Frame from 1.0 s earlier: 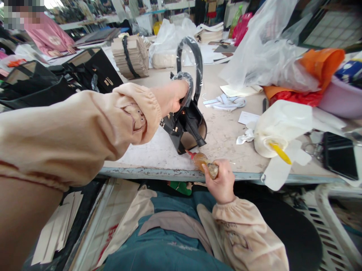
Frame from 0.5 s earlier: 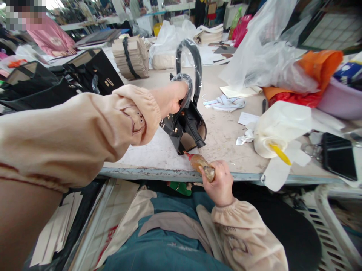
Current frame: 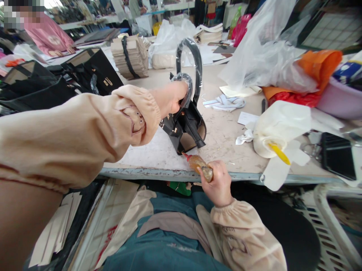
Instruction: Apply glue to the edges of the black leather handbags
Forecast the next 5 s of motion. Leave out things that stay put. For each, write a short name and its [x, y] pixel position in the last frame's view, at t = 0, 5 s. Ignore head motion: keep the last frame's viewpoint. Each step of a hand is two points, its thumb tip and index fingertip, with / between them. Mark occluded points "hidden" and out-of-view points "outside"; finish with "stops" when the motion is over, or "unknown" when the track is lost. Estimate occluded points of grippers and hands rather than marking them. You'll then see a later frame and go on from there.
black leather handbag: [186, 125] [180, 113]
amber glue bottle with red nozzle: [199, 166] [233, 158]
left hand: [198, 90]/[202, 90] [169, 85]/[174, 84]
right hand: [204, 170]/[206, 167] [236, 158]/[242, 158]

